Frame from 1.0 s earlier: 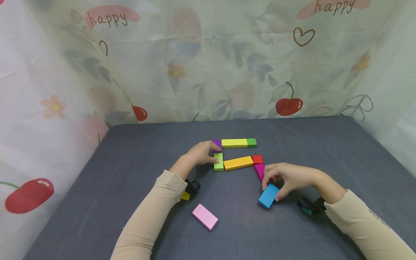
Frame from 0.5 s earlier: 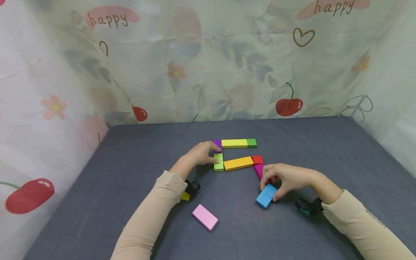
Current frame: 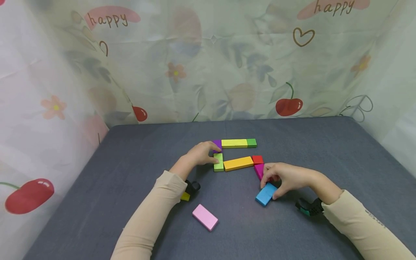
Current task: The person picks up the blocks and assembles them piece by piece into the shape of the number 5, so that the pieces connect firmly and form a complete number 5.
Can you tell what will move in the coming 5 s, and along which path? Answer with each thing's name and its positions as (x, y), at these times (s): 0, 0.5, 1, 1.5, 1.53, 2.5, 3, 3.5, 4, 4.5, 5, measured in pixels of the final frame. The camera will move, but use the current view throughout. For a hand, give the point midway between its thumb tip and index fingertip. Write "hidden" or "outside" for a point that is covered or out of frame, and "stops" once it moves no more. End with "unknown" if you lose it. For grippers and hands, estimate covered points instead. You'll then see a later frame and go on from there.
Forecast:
right hand: (264, 192) (265, 189) (264, 189) (264, 188) (264, 188) (265, 188) (261, 178) stops

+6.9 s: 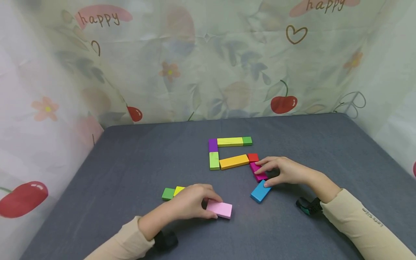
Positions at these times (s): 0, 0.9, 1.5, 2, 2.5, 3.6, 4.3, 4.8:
light pink rectangular block: (219, 209) (233, 205) (239, 204) (242, 204) (244, 204) stops
left hand: (220, 207) (234, 203) (238, 203) (241, 202) (242, 205) (244, 207) stops

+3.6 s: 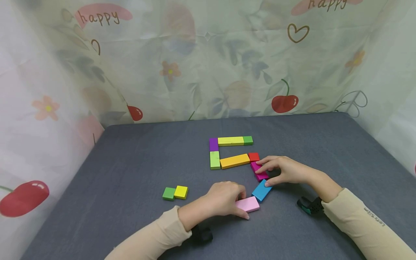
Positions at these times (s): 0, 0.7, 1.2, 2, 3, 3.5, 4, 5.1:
yellow square block: (181, 192) (181, 192) (181, 192) (181, 192) (181, 192) (181, 192) (182, 192) (202, 198)
left hand: (245, 206) (245, 207) (245, 207) (238, 198) (196, 193) (189, 192) (188, 192) (208, 198)

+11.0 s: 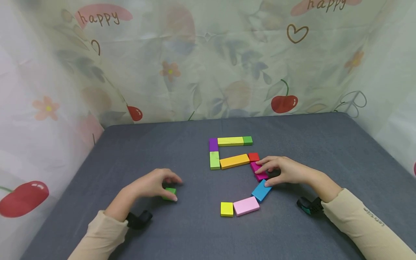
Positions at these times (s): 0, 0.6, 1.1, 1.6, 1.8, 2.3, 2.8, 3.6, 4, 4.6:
green square block: (170, 193) (170, 194) (170, 193) (178, 191) (183, 192) (193, 195) (199, 198) (207, 202) (210, 204) (214, 207)
left hand: (181, 189) (175, 194) (176, 195) (184, 192) (189, 192) (199, 196) (205, 198) (213, 203) (215, 205) (219, 207)

